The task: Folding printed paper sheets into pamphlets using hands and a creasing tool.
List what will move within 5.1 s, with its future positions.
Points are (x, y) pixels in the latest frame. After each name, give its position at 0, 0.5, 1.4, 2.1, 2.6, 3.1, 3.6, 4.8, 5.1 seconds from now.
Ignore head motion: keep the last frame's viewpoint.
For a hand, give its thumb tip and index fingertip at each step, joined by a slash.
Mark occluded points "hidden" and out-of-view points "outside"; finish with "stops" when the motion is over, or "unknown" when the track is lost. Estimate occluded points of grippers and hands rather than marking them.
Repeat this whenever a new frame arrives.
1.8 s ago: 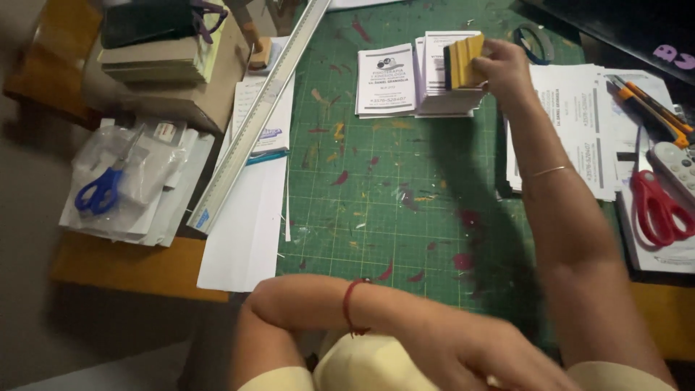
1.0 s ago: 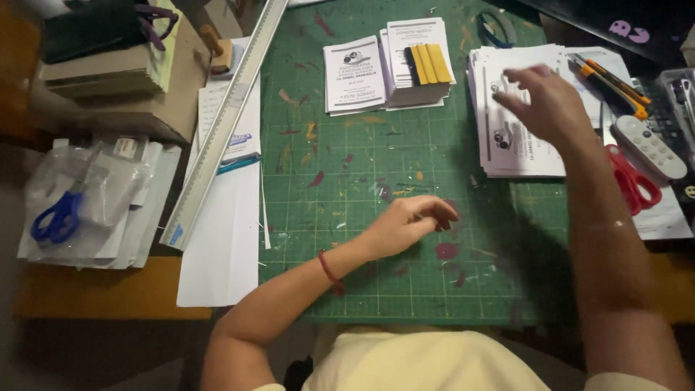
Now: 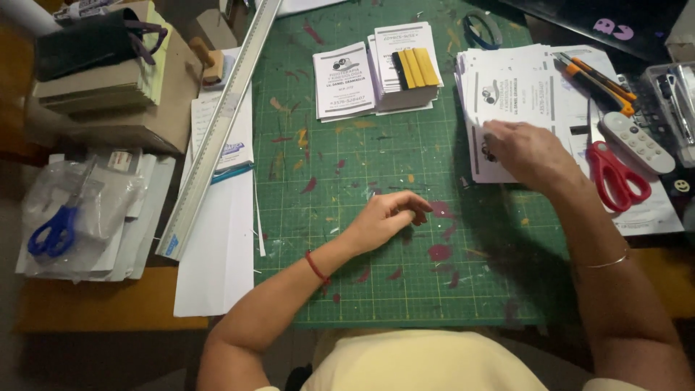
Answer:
printed pamphlet sheet: (517, 112) (432, 145) (415, 171) (409, 169) (409, 169) (409, 172) (407, 178) (406, 269) (402, 250)
left hand: (410, 213)/(431, 210) (438, 250)/(420, 157) (397, 184)/(392, 161) (389, 168)/(390, 158) (387, 168)/(389, 160) (387, 167)/(388, 154) (384, 167)/(383, 150) (405, 223)/(410, 214) (400, 213)/(404, 207)
right hand: (489, 145)/(490, 150) (450, 185)/(438, 150) (420, 194)/(422, 155) (431, 174)/(427, 153) (431, 173)/(423, 156) (433, 173)/(423, 155) (433, 164)/(425, 164) (409, 229)/(412, 238) (414, 216)/(413, 228)

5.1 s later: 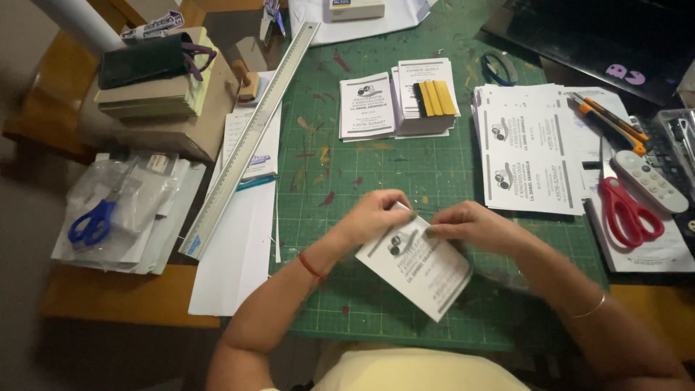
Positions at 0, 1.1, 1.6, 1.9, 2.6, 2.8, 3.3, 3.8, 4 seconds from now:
printed pamphlet sheet: (414, 264) (400, 164) (364, 170) stops
printed pamphlet sheet: (528, 156) (528, 156) (528, 156) (528, 156) (534, 143) (534, 141) (529, 137) stops
left hand: (414, 229)/(418, 223) (378, 169)/(379, 154) (337, 163)/(333, 138) (337, 167)/(330, 139) (350, 169)/(337, 143) (350, 168)/(339, 143) (360, 167)/(356, 146) (360, 167)/(358, 149) (362, 169)/(360, 151)
right hand: (427, 234)/(425, 246) (442, 201)/(431, 204) (489, 169)/(515, 132) (481, 186)/(512, 137) (514, 188)/(500, 163) (524, 193)/(506, 183) (513, 179)/(508, 174) stops

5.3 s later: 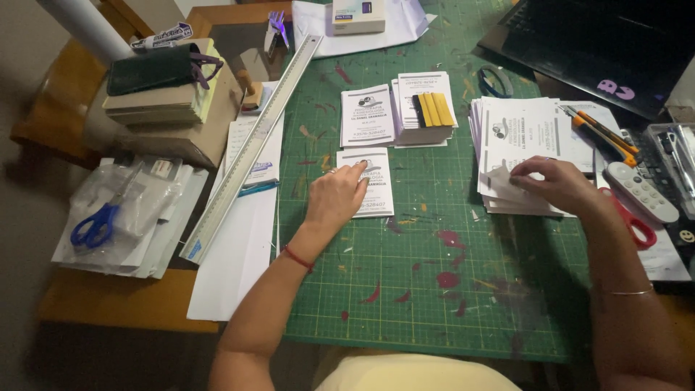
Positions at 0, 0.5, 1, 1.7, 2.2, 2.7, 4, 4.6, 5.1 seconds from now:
printed pamphlet sheet: (527, 150) (452, 152) (434, 192) (439, 200) (436, 200) (428, 200) (427, 206) (434, 283) (421, 272)
left hand: (366, 180)/(365, 164) (433, 250)/(422, 180) (411, 221)/(422, 194) (410, 206)/(390, 164) (414, 205)/(415, 199) (410, 200)/(407, 202) (400, 196)/(407, 194) (416, 232)/(422, 226) (414, 241)/(414, 239)
right hand: (520, 182)/(510, 179) (476, 194)/(479, 194) (442, 228)/(438, 211) (448, 214)/(451, 176) (447, 215)/(443, 196) (447, 208)/(444, 191) (455, 197)/(447, 191) (438, 245)/(435, 252) (436, 245)/(428, 244)

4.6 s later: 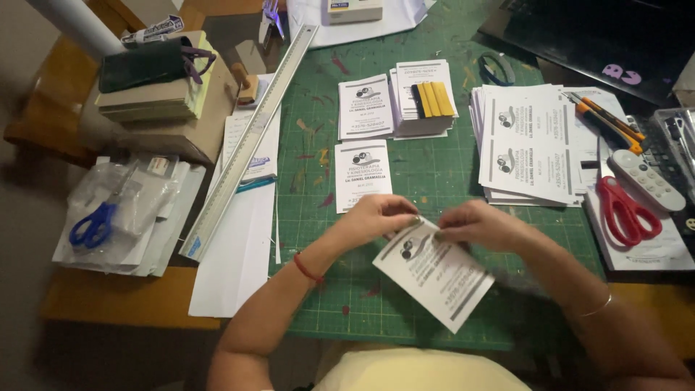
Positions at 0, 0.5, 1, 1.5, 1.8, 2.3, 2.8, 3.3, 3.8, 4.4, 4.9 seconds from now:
printed pamphlet sheet: (433, 274) (418, 263) (409, 221) (397, 156) (364, 167) (357, 170) stops
printed pamphlet sheet: (526, 144) (526, 144) (526, 144) (526, 144) (526, 144) (519, 139) (506, 122) (408, 159) (416, 189) (427, 189) (427, 190)
left hand: (415, 223)/(421, 217) (414, 232)/(413, 229) (364, 167)/(366, 166) (389, 178)/(388, 170) (347, 171)/(339, 141) (342, 177)/(329, 145) (385, 181)/(384, 158) (425, 244)/(418, 172) (414, 204)/(421, 192) (411, 196)/(415, 188) (403, 191)/(410, 188)
right hand: (438, 235)/(435, 243) (436, 236)/(428, 234) (464, 202)/(453, 208) (453, 195)/(440, 185) (487, 192)/(494, 141) (500, 190)/(494, 162) (533, 130)/(537, 134) (427, 234)/(417, 202) (438, 216)/(437, 175) (452, 198)/(449, 170) (453, 195)/(448, 172)

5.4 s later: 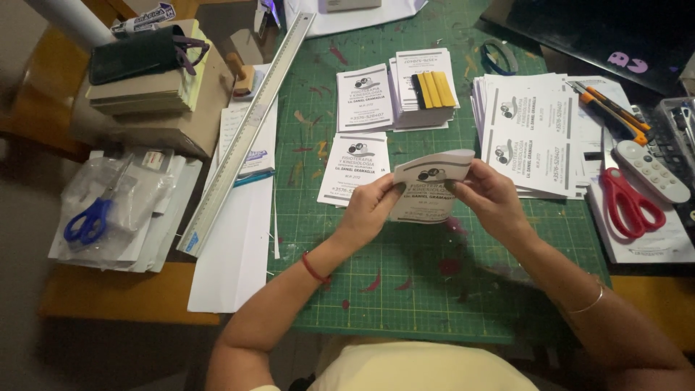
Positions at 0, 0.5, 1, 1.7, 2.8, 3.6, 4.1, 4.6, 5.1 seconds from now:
printed pamphlet sheet: (428, 187) (428, 187) (428, 192) (425, 287) (424, 134) (349, 172) (354, 168) stops
left hand: (402, 187)/(414, 180) (400, 187)/(415, 177) (399, 181)/(410, 179) (426, 237)/(424, 229) (370, 159)/(385, 152) (332, 181)/(310, 148) (351, 210)/(352, 161) (369, 194)/(360, 153) (367, 190)/(365, 157)
right hand: (451, 190)/(445, 165) (450, 188)/(444, 167) (459, 178)/(451, 177) (423, 247)/(426, 255) (475, 167)/(465, 170) (449, 192)/(444, 198) (447, 192)/(444, 192) (493, 193)/(504, 140) (518, 182)/(506, 163)

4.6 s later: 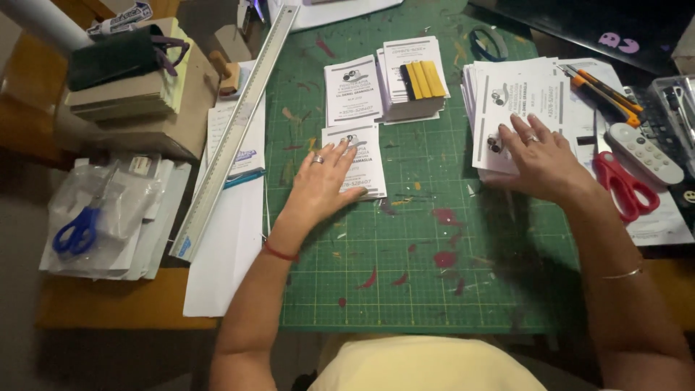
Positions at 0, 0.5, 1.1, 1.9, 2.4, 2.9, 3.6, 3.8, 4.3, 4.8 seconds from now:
printed pamphlet sheet: (520, 119) (521, 119) (521, 121) (392, 143) (413, 174) (413, 186) (417, 189) (417, 193) stops
left hand: (363, 189)/(352, 147) (361, 185)/(357, 152) (361, 186)/(359, 153) (420, 232)/(409, 164) (409, 206)/(423, 195) (400, 185)/(402, 171) (396, 184)/(408, 176) (392, 183)/(404, 175) stops
right hand: (488, 183)/(498, 128) (513, 170)/(500, 151) (528, 159)/(516, 144) (407, 224)/(399, 200) (423, 206)/(423, 166) (433, 198)/(427, 172) (432, 191)/(426, 176) (439, 183)/(428, 173) (442, 171)/(430, 169) (442, 173)/(431, 172)

